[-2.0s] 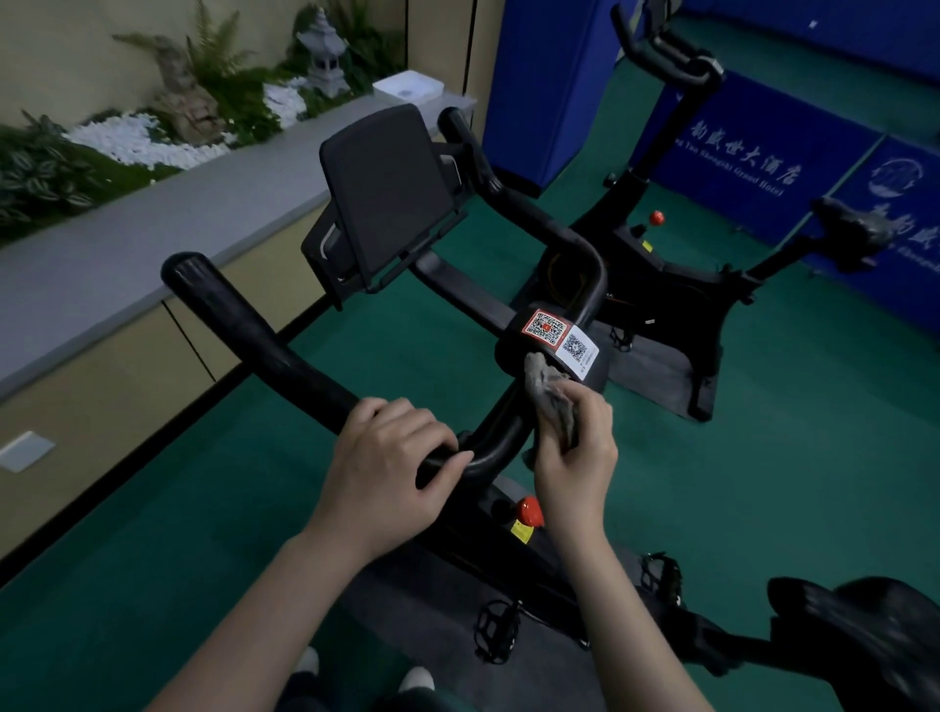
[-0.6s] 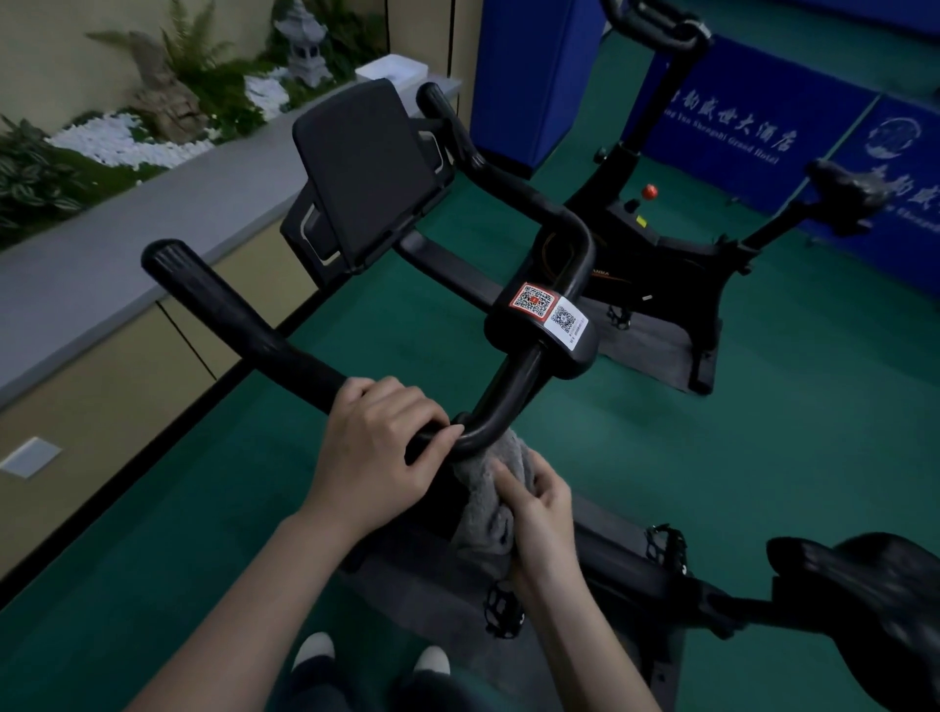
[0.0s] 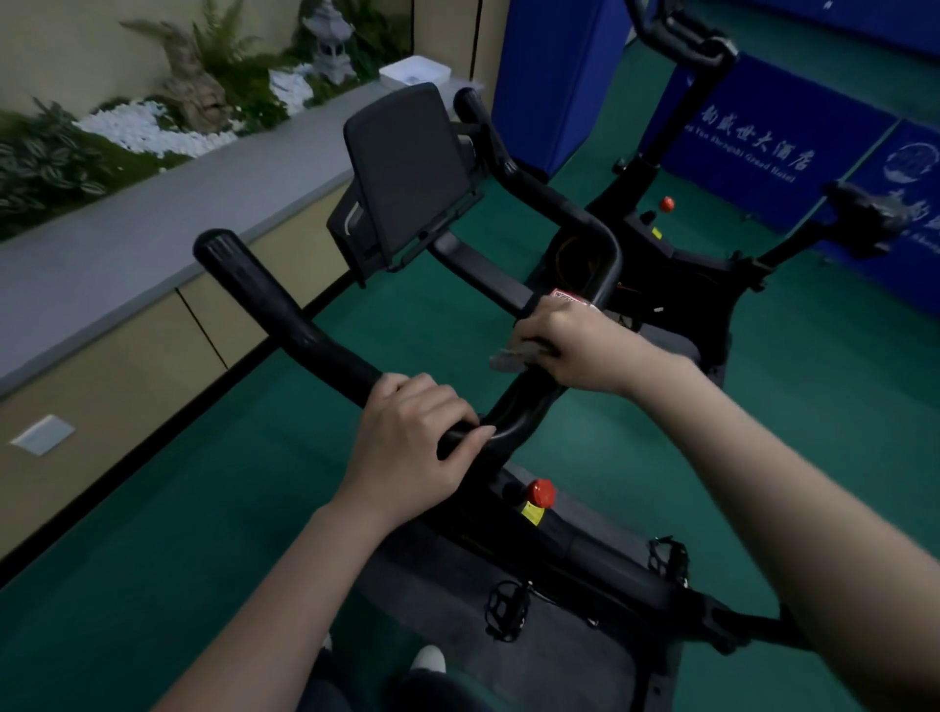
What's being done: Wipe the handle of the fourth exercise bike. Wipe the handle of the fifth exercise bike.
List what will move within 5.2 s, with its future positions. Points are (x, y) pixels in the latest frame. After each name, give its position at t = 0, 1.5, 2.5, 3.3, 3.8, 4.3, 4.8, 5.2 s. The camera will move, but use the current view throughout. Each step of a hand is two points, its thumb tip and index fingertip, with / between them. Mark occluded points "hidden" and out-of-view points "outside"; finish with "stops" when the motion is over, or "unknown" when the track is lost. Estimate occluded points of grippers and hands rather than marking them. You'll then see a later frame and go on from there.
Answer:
gray cleaning cloth: (517, 357) (538, 463) outside hidden hidden hidden hidden hidden
left hand: (491, 421)/(469, 428) (479, 453)/(486, 430) outside unknown
right hand: (529, 350)/(514, 353) (541, 448)/(537, 433) outside unknown

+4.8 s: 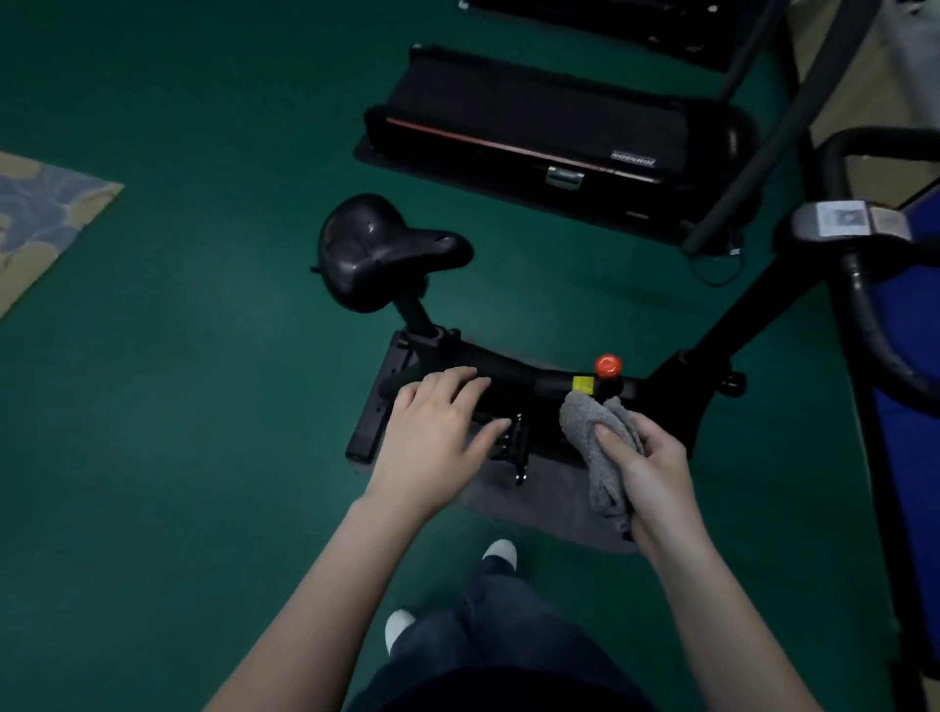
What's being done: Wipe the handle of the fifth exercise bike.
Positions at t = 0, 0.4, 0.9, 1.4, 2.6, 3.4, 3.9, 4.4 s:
gray cleaning cloth: (598, 443) (666, 374) (705, 333) (743, 256) (864, 284) (893, 282) (888, 304) (766, 308)
left hand: (503, 416)/(480, 385) (605, 354)/(574, 330) (664, 308)/(640, 291) (717, 239)/(716, 231) (857, 237)/(892, 219) (854, 232)/(892, 222) stops
right hand: (593, 427)/(594, 408) (665, 356)/(668, 334) (707, 311)/(708, 303) (752, 245)/(752, 237) (845, 308)/(885, 275) (891, 264)/(889, 267) (892, 280)/(881, 287) (793, 297)/(786, 306)

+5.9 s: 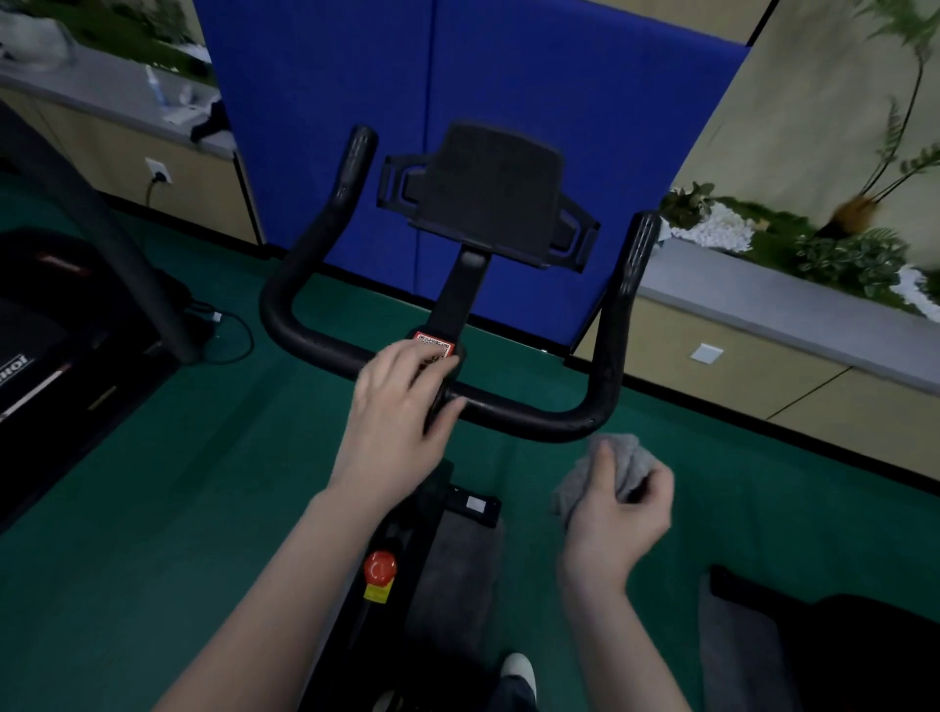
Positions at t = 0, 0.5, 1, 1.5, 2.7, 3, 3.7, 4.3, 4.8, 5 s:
gray cleaning cloth: (605, 470) (600, 436) (556, 406) (561, 397) (613, 426) (559, 472) (572, 472) (612, 401) (626, 359) (606, 377)
left hand: (462, 398)/(450, 360) (516, 420)/(495, 395) (516, 419)/(495, 393) (517, 422)/(495, 395) (513, 418)/(494, 394) (512, 417)/(493, 394) (514, 421)/(492, 394) (584, 425)/(563, 409) (597, 424)/(574, 412) (600, 424)/(570, 410)
right hand: (609, 447)/(612, 470) (597, 422)/(611, 417) (550, 401)/(545, 397) (545, 403)/(547, 408) (619, 412)/(615, 397) (573, 441)/(565, 425) (587, 443)/(588, 435) (596, 397)/(599, 381) (608, 363)/(603, 350) (590, 386)/(583, 380)

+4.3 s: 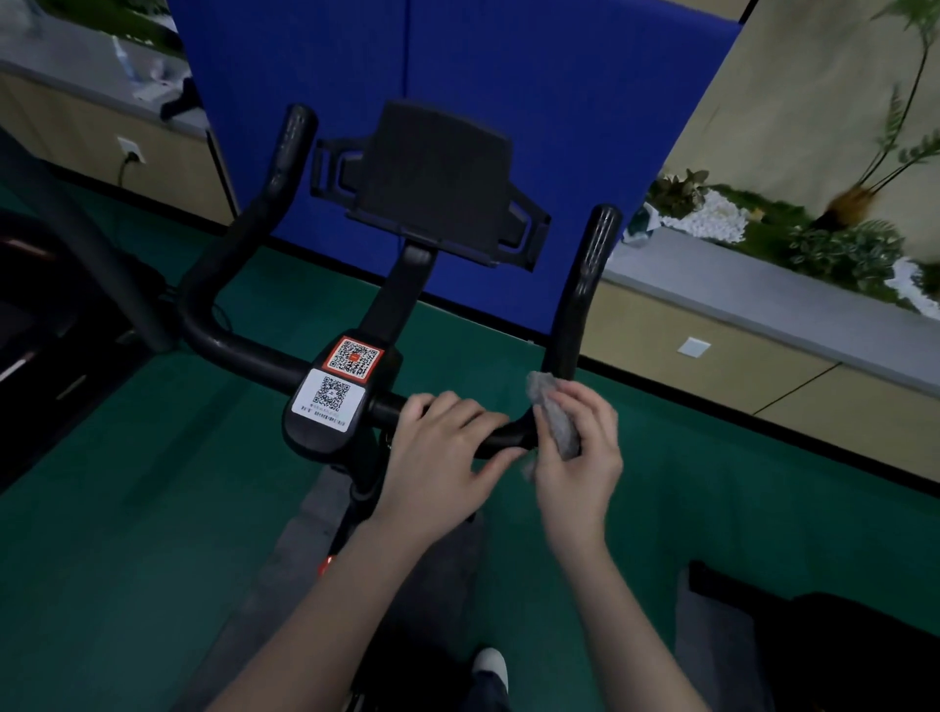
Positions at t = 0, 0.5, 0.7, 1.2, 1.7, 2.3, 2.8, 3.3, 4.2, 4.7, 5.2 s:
gray cleaning cloth: (554, 415) (573, 368) (550, 388) (538, 366) (543, 359) (579, 393) (557, 459) (554, 441) (601, 351) (576, 334) (568, 282)
left hand: (521, 442)/(504, 422) (533, 442)/(513, 426) (536, 442)/(510, 423) (562, 431)/(527, 422) (566, 429)/(530, 423) (554, 427)/(523, 426) (549, 427)/(520, 425) (546, 428)/(519, 425) (583, 381)/(550, 372) stops
right hand: (537, 411)/(541, 393) (554, 372)/(549, 358) (533, 398)/(525, 391) (520, 383)/(517, 383) (535, 359)/(528, 363) (584, 380)/(571, 373) (557, 416)/(538, 399) (548, 408)/(530, 393) (580, 344)/(592, 333) (563, 335)/(564, 319) (561, 282)/(556, 271)

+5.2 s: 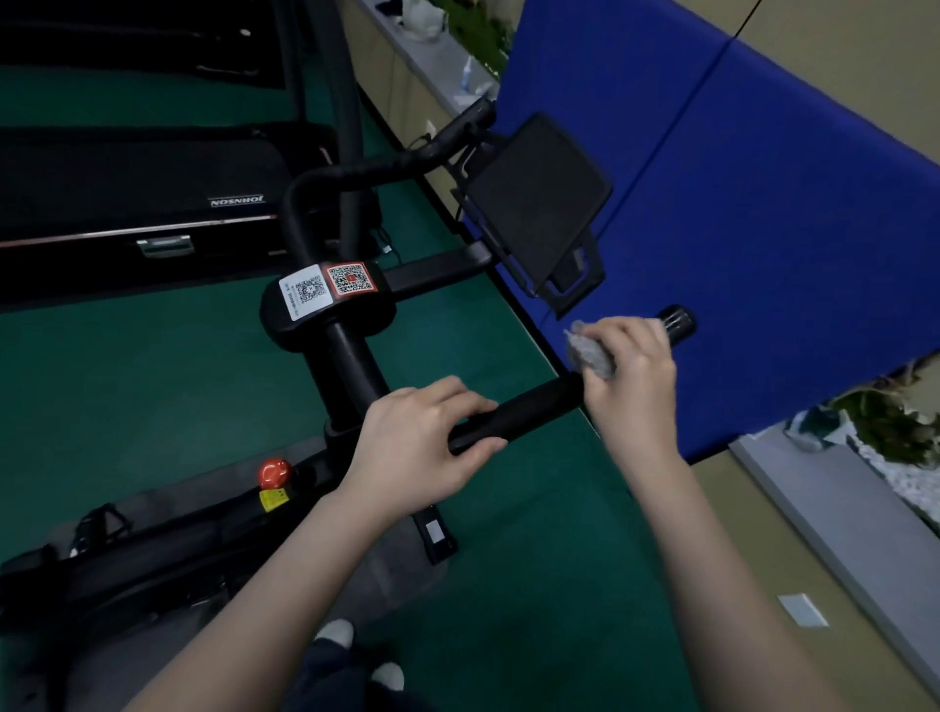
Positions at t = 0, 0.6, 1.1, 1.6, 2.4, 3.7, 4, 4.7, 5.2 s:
gray cleaning cloth: (589, 352) (554, 359) (574, 367) (596, 399) (555, 447) (579, 430) (618, 401) (667, 360) (648, 331)
left hand: (507, 434)/(496, 407) (504, 436)/(494, 410) (525, 429)/(507, 402) (546, 414)/(555, 375) (544, 418)/(556, 379) (555, 413)/(558, 375) (554, 411)/(559, 376) (588, 397)/(590, 357) (590, 396)/(591, 357)
right hand: (582, 348)/(584, 334) (536, 362)/(538, 372) (562, 365)/(559, 358) (584, 403)/(611, 382) (564, 427)/(572, 397) (603, 404)/(602, 400) (636, 381)/(649, 373) (655, 353)/(678, 338) (646, 331)/(632, 322)

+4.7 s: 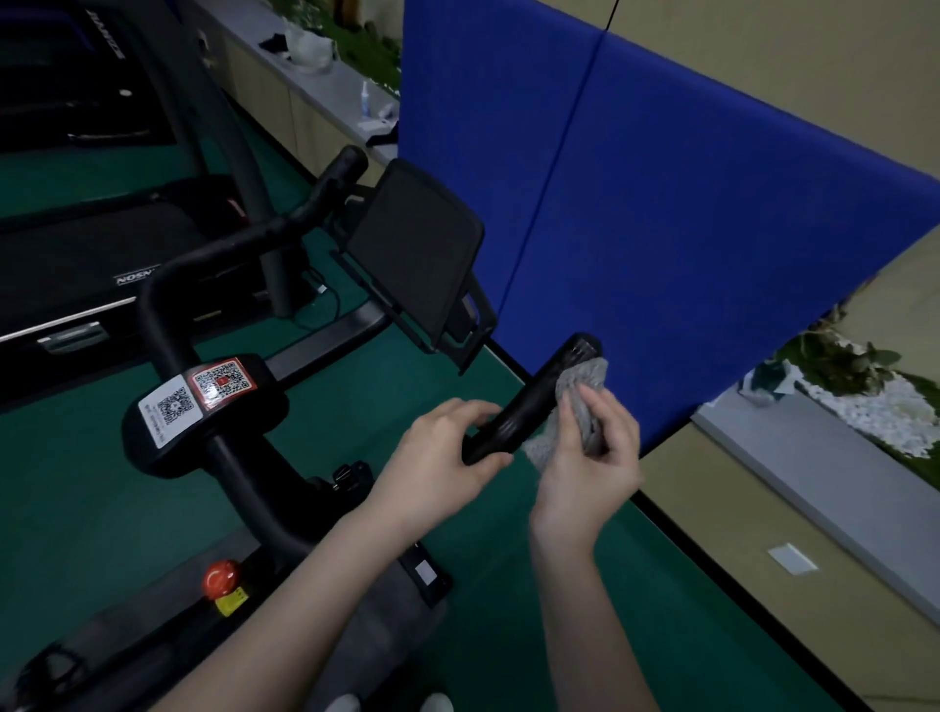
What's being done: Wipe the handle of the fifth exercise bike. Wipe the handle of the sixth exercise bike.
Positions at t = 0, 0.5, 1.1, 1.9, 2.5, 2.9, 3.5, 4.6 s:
gray cleaning cloth: (577, 404) (553, 375) (532, 362) (568, 345) (593, 364) (563, 418) (647, 501) (921, 666)
left hand: (511, 453)/(506, 407) (512, 453)/(506, 407) (512, 456)/(505, 410) (510, 457)/(507, 410) (509, 455)/(508, 412) (509, 458)/(507, 413) (509, 448)/(499, 401) (798, 620)/(733, 555)
right hand: (566, 396)/(582, 381) (551, 375)/(535, 368) (518, 363)/(516, 374) (522, 340)/(534, 361) (627, 344)/(596, 346) (601, 380)/(568, 392) (681, 470)/(656, 467) outside/(921, 642)

